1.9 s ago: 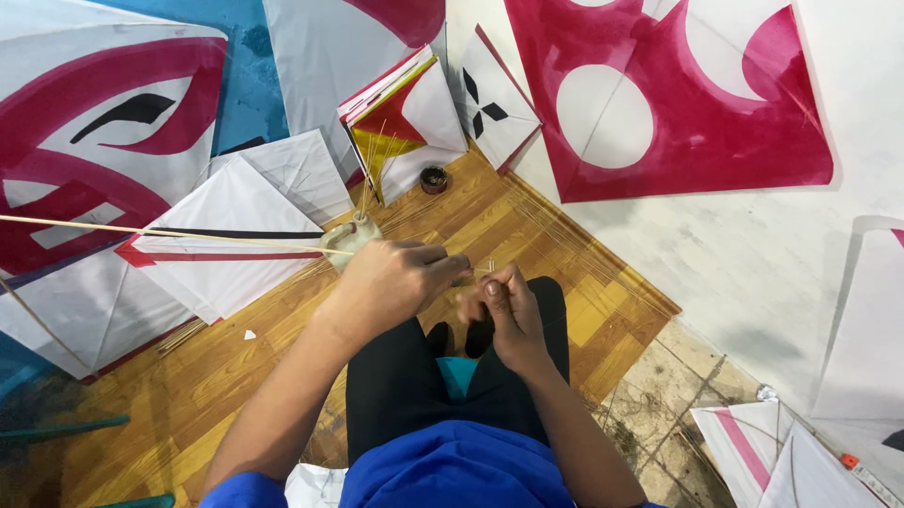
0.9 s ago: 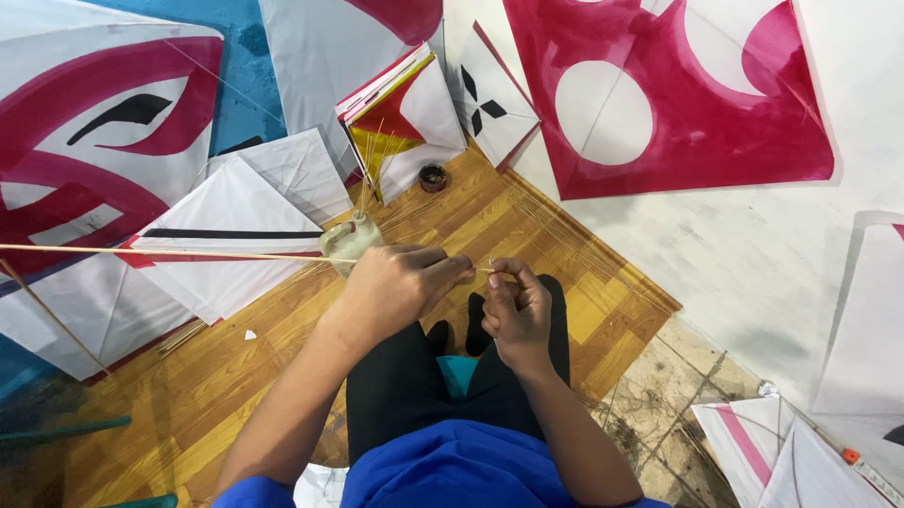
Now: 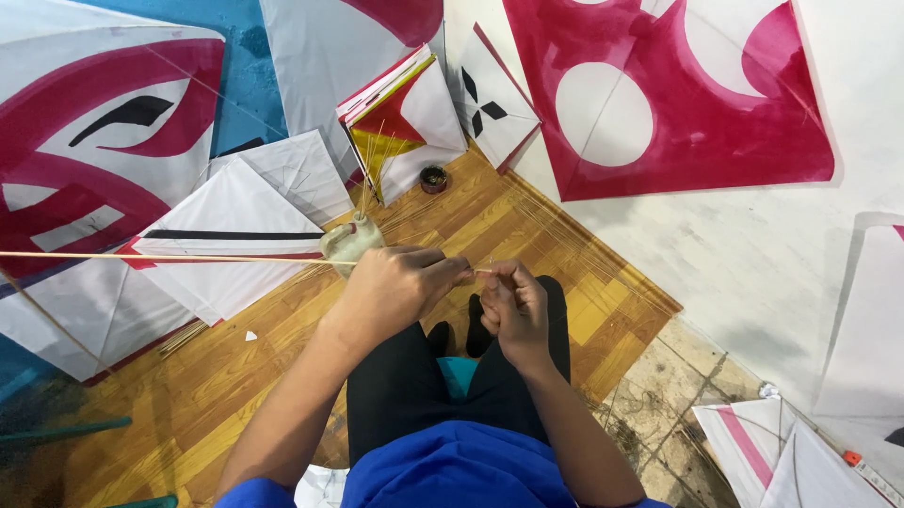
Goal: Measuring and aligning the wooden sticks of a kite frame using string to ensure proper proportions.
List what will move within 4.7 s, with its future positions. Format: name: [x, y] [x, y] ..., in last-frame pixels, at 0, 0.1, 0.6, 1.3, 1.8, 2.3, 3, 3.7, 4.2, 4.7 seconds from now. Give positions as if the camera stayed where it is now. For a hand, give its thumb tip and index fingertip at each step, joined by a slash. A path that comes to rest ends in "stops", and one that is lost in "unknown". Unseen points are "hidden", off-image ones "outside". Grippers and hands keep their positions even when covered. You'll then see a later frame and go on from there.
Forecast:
crossed bamboo kite frame: [155, 257] [155, 257] [156, 264] [170, 190] [201, 112] [61, 86] [64, 80] [117, 103] [116, 92] [283, 129]
small metal thread snips: [492, 272] [491, 273] [493, 276] [496, 275] [495, 273] [488, 277] [475, 286] stops
thin string: hidden hidden hidden hidden hidden hidden hidden hidden [495, 126] [460, 208]
left hand: [459, 268]/[463, 270] [456, 267]/[462, 268] [459, 267]/[466, 268] [444, 236]/[456, 222] [193, 102]/[174, 104] [34, 71]/[13, 23] [76, 74]/[100, 53] [129, 93]/[154, 71] [133, 84]/[164, 57] [298, 125]/[324, 111]
right hand: [491, 275]/[482, 277] [491, 273]/[485, 264] [492, 271]/[484, 268] [531, 242]/[521, 237] [514, 248]/[507, 241] [479, 258]/[466, 253] [415, 324]/[410, 333] [472, 244]/[471, 246] [506, 143]/[505, 134] [411, 223]/[415, 222]

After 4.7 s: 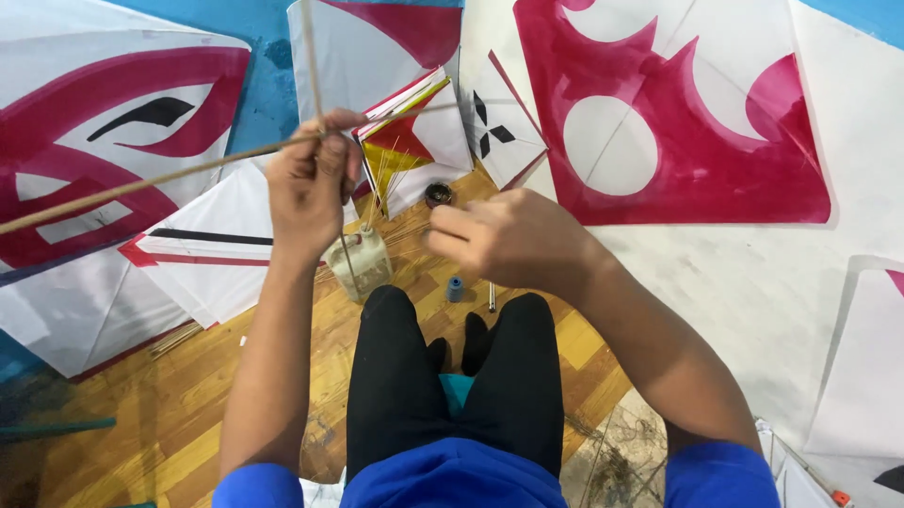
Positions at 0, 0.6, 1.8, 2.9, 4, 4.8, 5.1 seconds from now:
crossed bamboo kite frame: [322, 135] [368, 171] [391, 188] [390, 190] [359, 202] [345, 202] [346, 203]
thin string: [479, 222] [413, 363] [414, 350] [412, 346] [415, 344] [427, 339] [426, 339]
left hand: [337, 133]/[361, 121] [367, 181]/[369, 141] [395, 196]/[397, 179] [390, 199]/[394, 184] [358, 203]/[369, 194] [349, 205]/[358, 201] [351, 205]/[362, 199]
right hand: [435, 233]/[438, 232] [401, 216]/[402, 206] [407, 190]/[405, 172] [403, 193]/[401, 177] [546, 157]/[550, 154] [569, 166]/[574, 162] [567, 165]/[571, 162]

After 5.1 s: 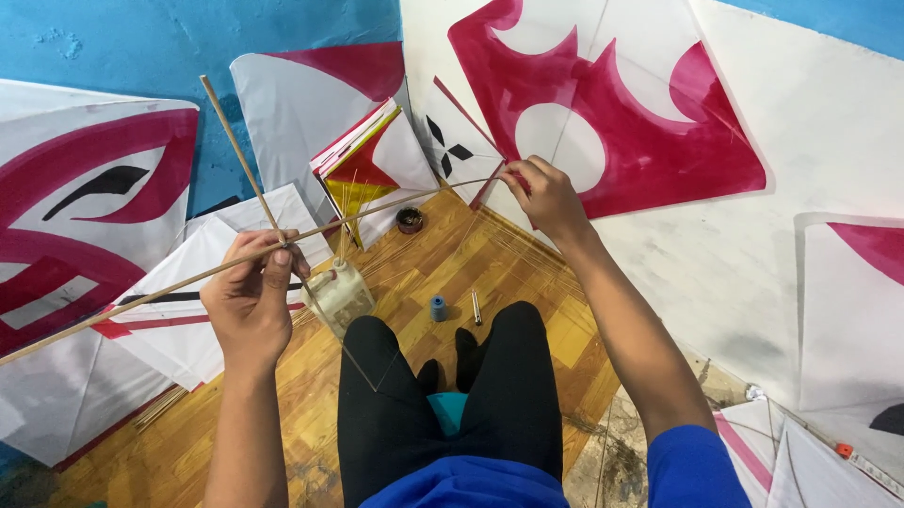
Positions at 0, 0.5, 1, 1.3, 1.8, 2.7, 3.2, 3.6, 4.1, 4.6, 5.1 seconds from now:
crossed bamboo kite frame: [285, 244] [283, 244] [298, 240] [308, 241] [319, 244] [288, 244] [272, 243] stops
left hand: [284, 246]/[294, 239] [279, 247]/[290, 238] [296, 246]/[302, 232] [310, 246]/[310, 229] [326, 249]/[323, 231] [288, 249]/[295, 235] [267, 251]/[276, 238] stops
right hand: [500, 175]/[505, 172] [499, 174]/[504, 171] [466, 175]/[469, 170] [396, 205]/[395, 195] [330, 248]/[321, 235] [439, 174]/[440, 168] [492, 170]/[494, 169] [496, 170]/[499, 170] [499, 172]/[502, 173] [490, 170]/[493, 170] [490, 172]/[492, 173]

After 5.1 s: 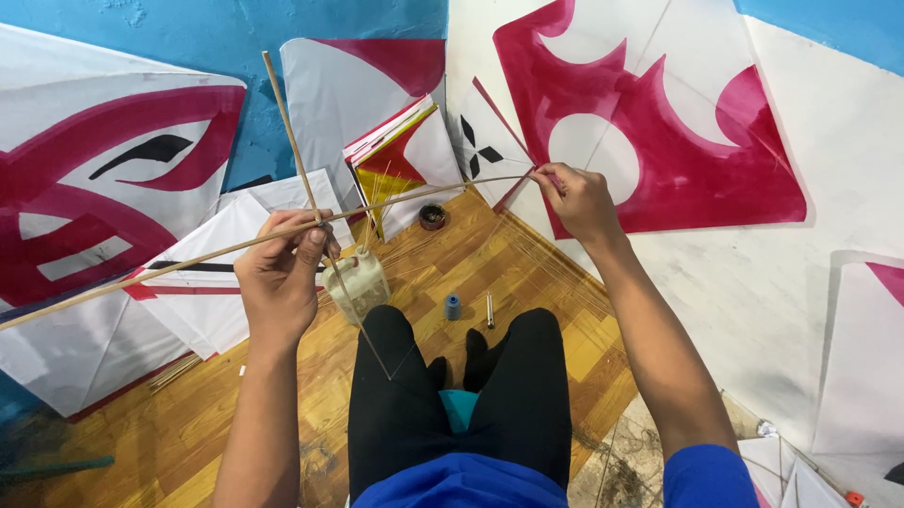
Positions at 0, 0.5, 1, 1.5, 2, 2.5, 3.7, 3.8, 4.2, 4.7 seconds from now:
crossed bamboo kite frame: [319, 222] [340, 217] [375, 218] [373, 219] [356, 224] [333, 224] [71, 208] [100, 258] [141, 288] [189, 304]
left hand: [319, 226]/[327, 214] [339, 221]/[345, 208] [377, 221]/[378, 204] [378, 224]/[378, 210] [356, 227]/[362, 214] [330, 228]/[336, 217] [81, 210]/[86, 208] [2, 256]/[16, 242] outside/[19, 311] [21, 342]/[26, 321]
right hand: [535, 175]/[537, 176] [500, 177]/[499, 175] [390, 224]/[380, 209] [391, 226]/[383, 213] [443, 201]/[439, 193] [510, 173]/[513, 173] [572, 186]/[574, 184] [604, 196]/[606, 195] [585, 248]/[600, 234] [462, 285]/[459, 274]

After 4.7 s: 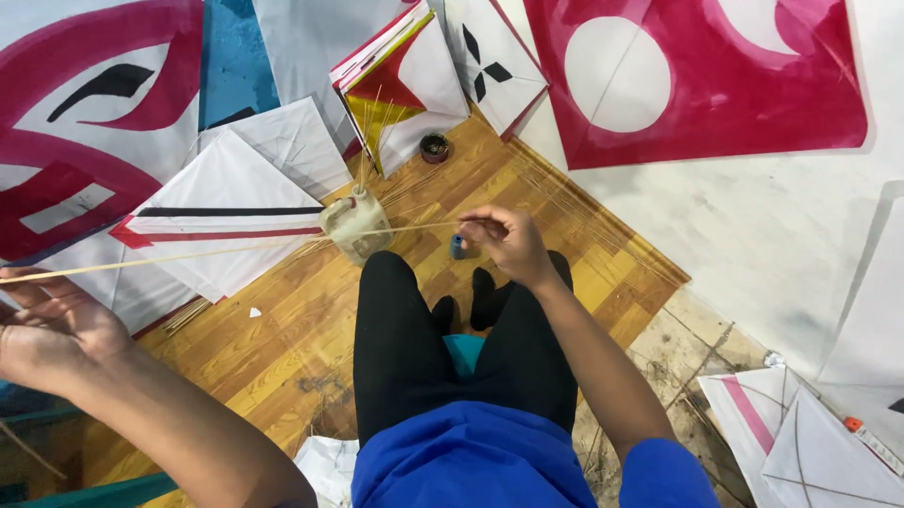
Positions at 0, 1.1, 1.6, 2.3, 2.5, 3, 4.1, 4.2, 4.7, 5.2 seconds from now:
crossed bamboo kite frame: [155, 261] [170, 339] [146, 318] [137, 327] [136, 327] [132, 330] [132, 329] [131, 323] [132, 320] [132, 315]
left hand: outside [429, 279]/[429, 268] [418, 284]/[399, 296] [410, 290]/[394, 301] [413, 292]/[397, 303] [408, 285]/[395, 298] [422, 289]/[406, 303] [422, 289]/[410, 301] [422, 289]/[412, 298] [430, 295]/[421, 307]
right hand: [462, 232]/[458, 219] [461, 272]/[447, 267] [472, 287]/[480, 289] [463, 298]/[476, 316] [467, 273]/[479, 289] [462, 290]/[472, 307] [466, 304]/[481, 327] [472, 300]/[488, 320] [461, 302]/[475, 323] [474, 275]/[487, 293]

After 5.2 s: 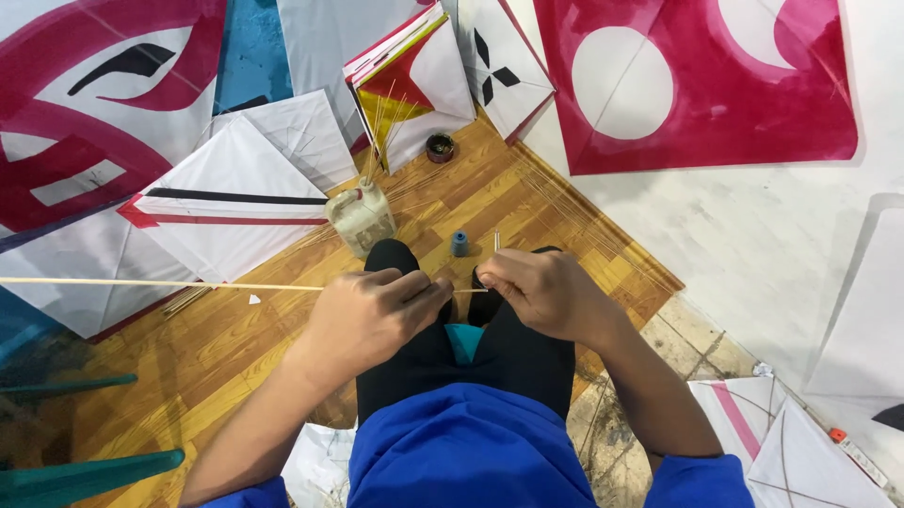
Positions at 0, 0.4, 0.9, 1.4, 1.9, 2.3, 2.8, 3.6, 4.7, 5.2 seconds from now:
crossed bamboo kite frame: [155, 284] [163, 299] [164, 287] [168, 306] [169, 287] [163, 294] [162, 297] [143, 136] [101, 33] [179, 85]
left hand: [442, 283]/[431, 295] [438, 274]/[425, 284] [438, 283]/[424, 294] [433, 281]/[421, 292] [433, 288]/[417, 296] [424, 275]/[409, 289] [426, 280]/[410, 297] [172, 184]/[92, 174] [72, 32]/[106, 10] [174, 91]/[212, 76]
right hand: [484, 266]/[495, 286] [476, 294]/[484, 318] [484, 260]/[492, 285] [480, 289]/[490, 313] [476, 276]/[472, 297] [464, 292]/[466, 295] [467, 291]/[472, 288] [448, 288]/[442, 285] [415, 313]/[409, 315] [418, 313]/[413, 314]

